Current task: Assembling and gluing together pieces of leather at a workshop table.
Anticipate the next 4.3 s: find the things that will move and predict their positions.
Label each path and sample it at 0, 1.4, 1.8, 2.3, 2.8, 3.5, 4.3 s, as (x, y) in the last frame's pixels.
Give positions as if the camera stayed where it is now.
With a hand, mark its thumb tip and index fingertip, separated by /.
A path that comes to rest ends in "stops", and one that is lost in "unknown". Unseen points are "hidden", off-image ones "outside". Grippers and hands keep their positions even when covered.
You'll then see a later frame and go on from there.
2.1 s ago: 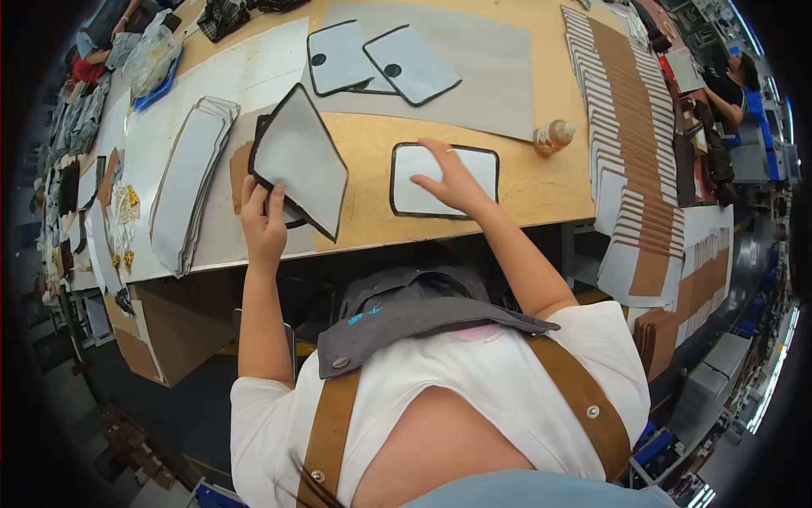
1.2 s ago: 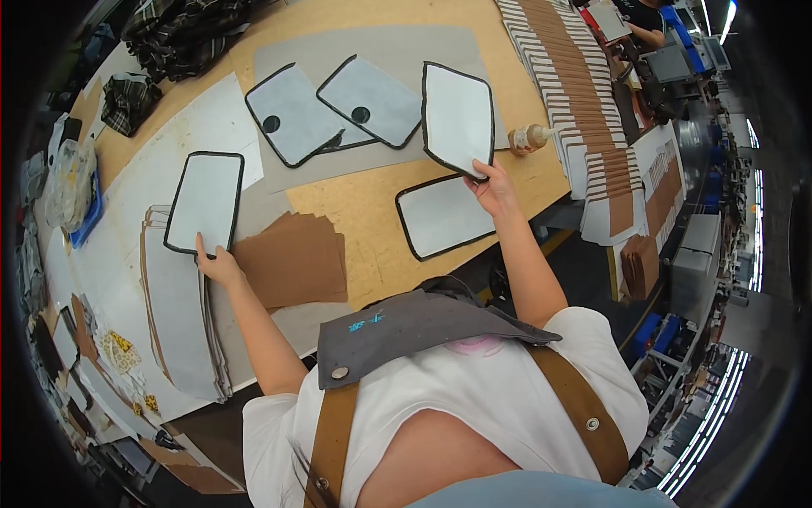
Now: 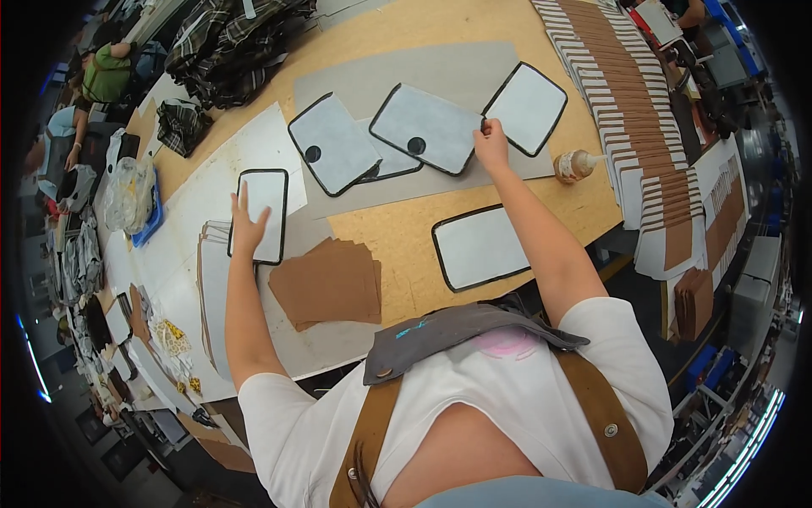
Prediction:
black leather piece with pale backing and black dot: (426, 128) (471, 310) (502, 291) (486, 293) (480, 297) (488, 262) (466, 238)
left hand: (261, 206)/(243, 182) (457, 225)/(454, 223) (467, 238)/(458, 234) (465, 224)/(461, 226) (470, 211)/(474, 221) (443, 260)/(445, 259) (445, 256)/(440, 238)
right hand: (473, 132)/(478, 127) (475, 225)/(488, 224) (484, 224)/(478, 232) (482, 256)/(489, 223) (518, 274)/(489, 277) (497, 229)/(500, 228) (491, 215)/(497, 214)

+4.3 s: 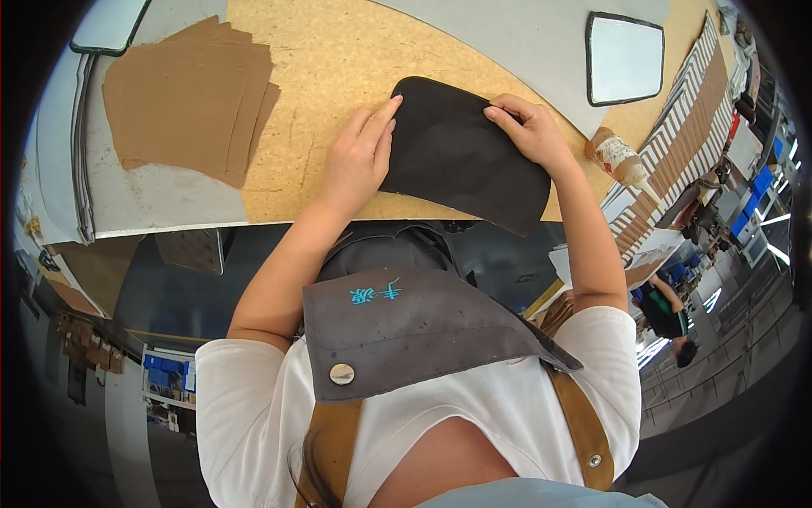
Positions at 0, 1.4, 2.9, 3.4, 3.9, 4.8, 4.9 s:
black leather piece with pale backing and black dot: (464, 152) (462, 154) (429, 102) (420, 98) stops
left hand: (390, 125)/(401, 98) (414, 138)/(426, 91) (431, 86)/(447, 54) (426, 88)/(439, 58) (432, 86)/(435, 63) (441, 156)/(445, 124) (433, 161)/(434, 130)
right hand: (486, 113)/(490, 114) (477, 111)/(482, 114) (443, 57)/(446, 55) stops

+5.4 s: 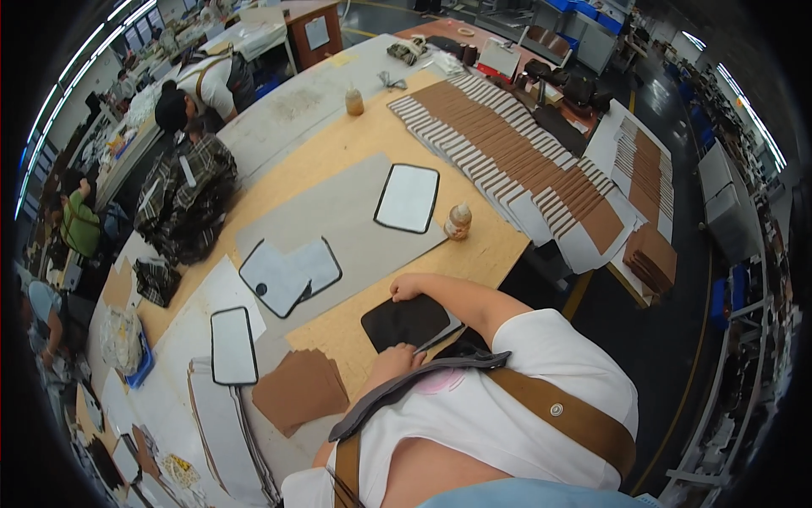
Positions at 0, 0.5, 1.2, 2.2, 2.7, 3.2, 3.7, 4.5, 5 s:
black leather piece with pale backing and black dot: (405, 324) (418, 322) (417, 324) (418, 325) (418, 322) (419, 322) (419, 321) (414, 324) (426, 324)
left hand: (423, 355)/(412, 355) (411, 337)/(401, 316) (405, 330)/(399, 309) (423, 322)/(423, 302) (425, 318)/(424, 296) (431, 314)/(430, 291) (435, 313)/(436, 292) (438, 314)/(442, 295) (407, 345)/(388, 324)
right hand: (393, 302)/(396, 299) (401, 303)/(404, 300) (430, 298)/(435, 298) (426, 297)/(431, 293) (445, 292)/(447, 298) (442, 294)/(445, 299) (450, 310)/(456, 319) (450, 309)/(454, 317) (469, 298)/(476, 307)

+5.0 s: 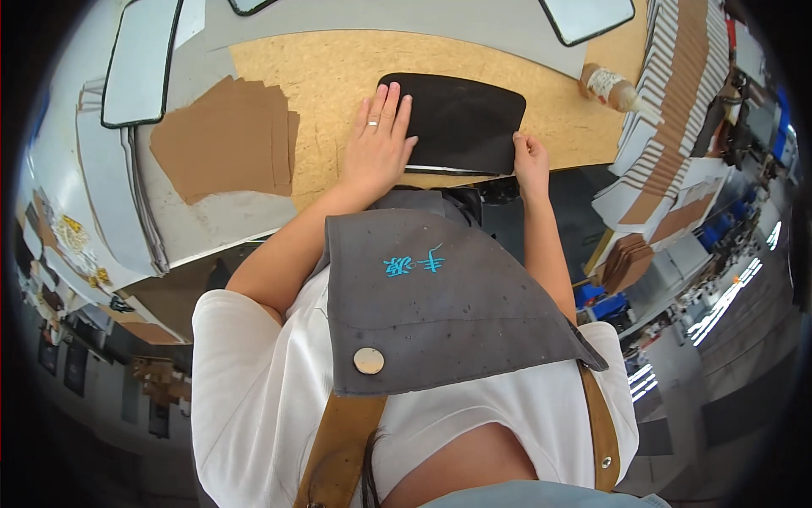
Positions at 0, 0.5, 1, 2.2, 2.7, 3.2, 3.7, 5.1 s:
black leather piece with pale backing and black dot: (450, 123) (464, 109) (507, 105) (431, 107) (409, 93) (424, 119) (428, 135) (423, 161)
white panel with black border: hidden hidden (523, 95) (418, 70) (413, 61) (408, 80) (411, 86) hidden
left hand: (413, 138)/(409, 96) (428, 57)/(437, 25) (454, 29)/(462, 34) (406, 111)/(413, 90) (399, 101)/(410, 80) (404, 126)/(417, 111) (421, 97)/(462, 92) (365, 160)/(367, 149)
right hand: (515, 133)/(510, 147) (533, 120)/(536, 127) (558, 122)/(568, 104) (416, 160)/(414, 133) (573, 365)/(582, 369) (508, 189)/(516, 161) (408, 160)/(396, 130) (405, 124)/(410, 123)

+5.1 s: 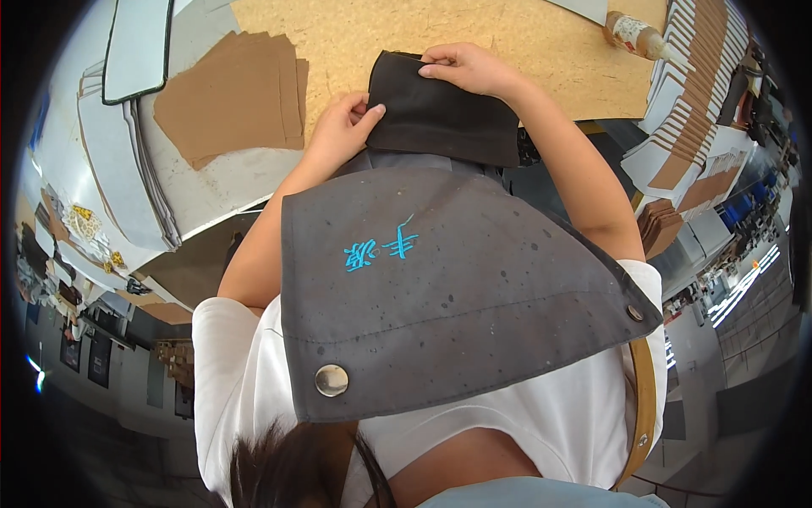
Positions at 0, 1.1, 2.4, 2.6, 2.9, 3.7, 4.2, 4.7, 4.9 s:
left hand: (380, 111)/(382, 101) (376, 101)/(385, 75) (379, 100)/(391, 71) (389, 100)/(400, 70) (416, 112)/(435, 84) (460, 118)/(482, 92) stops
right hand: (420, 72)/(426, 73) (417, 77)/(423, 73) (445, 72)/(454, 73) (440, 71)/(452, 73) (477, 85)/(494, 80) (492, 86)/(499, 85) (504, 89)/(503, 93) (512, 96)/(517, 96) (500, 100)/(505, 97)

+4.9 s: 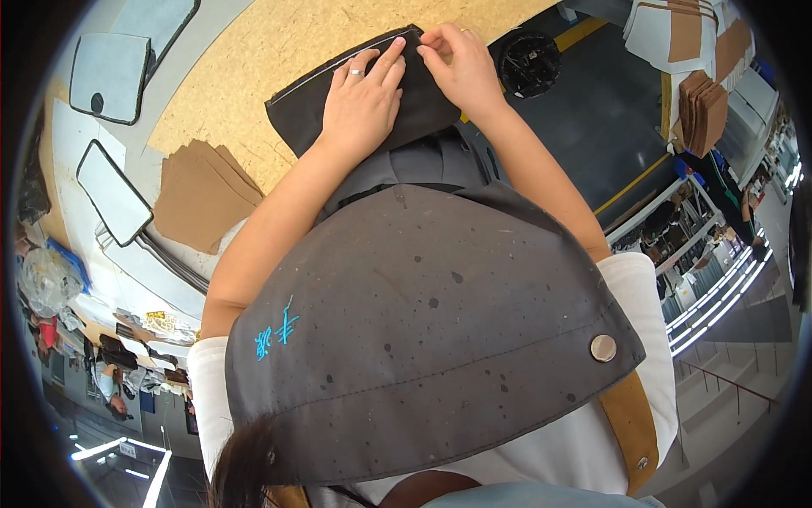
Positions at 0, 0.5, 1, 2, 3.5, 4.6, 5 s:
black leather piece with pale backing and black dot: (368, 99) (366, 99) (364, 103) (361, 111) (350, 110) (348, 100) (347, 96)
left hand: (394, 90)/(401, 58) (391, 64)/(396, 41) (404, 44)/(402, 52) (391, 52)/(398, 58) (402, 63)/(403, 71) (380, 84)/(401, 63) (385, 90)/(399, 73)
right hand: (422, 49)/(426, 43) (417, 49)/(415, 46) (411, 54)/(412, 46) (408, 61)/(409, 55) (408, 63)/(419, 63) (424, 46)/(430, 50) (443, 43)/(451, 39)

